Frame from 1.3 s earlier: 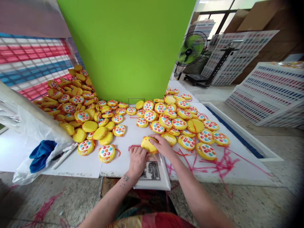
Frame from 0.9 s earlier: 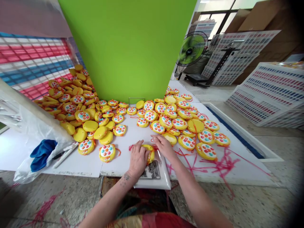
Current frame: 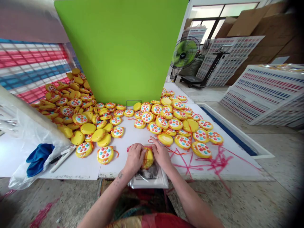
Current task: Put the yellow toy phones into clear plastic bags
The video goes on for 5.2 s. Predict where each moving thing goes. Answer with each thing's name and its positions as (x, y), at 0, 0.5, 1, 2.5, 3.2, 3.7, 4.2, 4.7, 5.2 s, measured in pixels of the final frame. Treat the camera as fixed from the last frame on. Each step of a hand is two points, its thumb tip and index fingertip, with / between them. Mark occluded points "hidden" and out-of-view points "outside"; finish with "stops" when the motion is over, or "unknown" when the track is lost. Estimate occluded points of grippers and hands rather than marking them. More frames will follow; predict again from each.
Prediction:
yellow toy phone: (148, 158) (146, 163) (147, 161) (147, 162) (148, 162) (164, 147) (219, 121) hidden hidden
clear plastic bag: (148, 167) (146, 162) (146, 162) (146, 165) (147, 165) (162, 147) (219, 121) hidden hidden
left hand: (145, 150)/(145, 152) (137, 146)/(134, 140) (141, 145)/(141, 148) (140, 150)/(141, 151) (134, 153)/(133, 154) (141, 151)/(139, 155) (146, 155)/(145, 154) (146, 155)/(145, 156) (148, 155)/(144, 143)
right hand: (153, 144)/(150, 138) (156, 143)/(154, 134) (152, 147)/(148, 137) (152, 148)/(150, 148) (159, 148)/(157, 149) (175, 137)/(175, 130) (167, 141)/(167, 136) (168, 144)/(167, 134) (172, 138)/(169, 137)

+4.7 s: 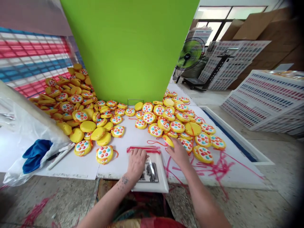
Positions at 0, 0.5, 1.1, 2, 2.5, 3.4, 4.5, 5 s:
yellow toy phone: (168, 141) (169, 139) (156, 170) (149, 145) (147, 156) (146, 170) stops
clear plastic bag: (149, 168) (149, 169) (145, 173) (149, 170) stops
left hand: (147, 156)/(145, 157) (148, 156)/(145, 144) (146, 155)/(145, 144) (146, 157)/(147, 157) (146, 155)/(145, 155) (138, 150)/(137, 147) (137, 152)/(142, 152) (140, 153)/(139, 156)
right hand: (169, 146)/(169, 136) (175, 141)/(170, 139) (165, 173)/(159, 169) (148, 141)/(144, 134) (151, 138)/(148, 137) (158, 149)/(155, 142) (175, 148)/(173, 147) (169, 150)/(167, 152)

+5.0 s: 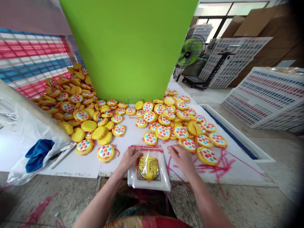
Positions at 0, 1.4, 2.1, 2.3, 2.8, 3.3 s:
yellow toy phone: (149, 167) (217, 104) hidden hidden hidden hidden
yellow toy phone: (150, 138) (150, 138) (144, 142) (143, 149) (140, 152) (139, 152)
clear plastic bag: (149, 167) (216, 104) hidden hidden hidden hidden
left hand: (141, 151)/(140, 155) (139, 149)/(140, 156) (147, 156)/(138, 138) (149, 162)/(139, 139) (148, 159)/(140, 142) (146, 160)/(139, 142)
right hand: (171, 149)/(169, 150) (172, 134)/(174, 126) (144, 145)/(144, 131) (140, 157)/(139, 140) (140, 154)/(135, 145) (140, 155)/(135, 148)

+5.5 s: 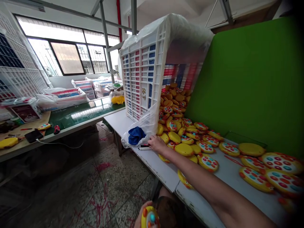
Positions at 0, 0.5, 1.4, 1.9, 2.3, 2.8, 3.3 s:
yellow toy phone: hidden (145, 215) outside outside outside outside outside
red utility knife: (144, 145) (152, 135) outside outside hidden hidden hidden
right hand: (149, 146)/(149, 146) (151, 139)/(150, 139) outside outside outside outside outside

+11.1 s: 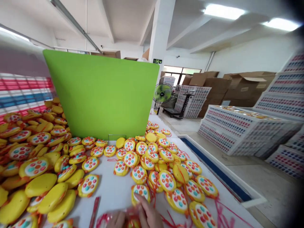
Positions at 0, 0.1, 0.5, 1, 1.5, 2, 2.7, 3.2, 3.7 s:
yellow toy phone: (133, 223) outside outside outside outside outside outside outside outside
clear plastic bag: (127, 218) outside outside outside outside outside outside outside outside
right hand: (139, 206)/(134, 194) (140, 205)/(135, 193) (148, 206)/(144, 194) (145, 210)/(138, 199) (161, 193)/(159, 188) (183, 219)/(176, 215) (173, 227)/(164, 217) (155, 217)/(150, 213) (162, 216)/(159, 220)

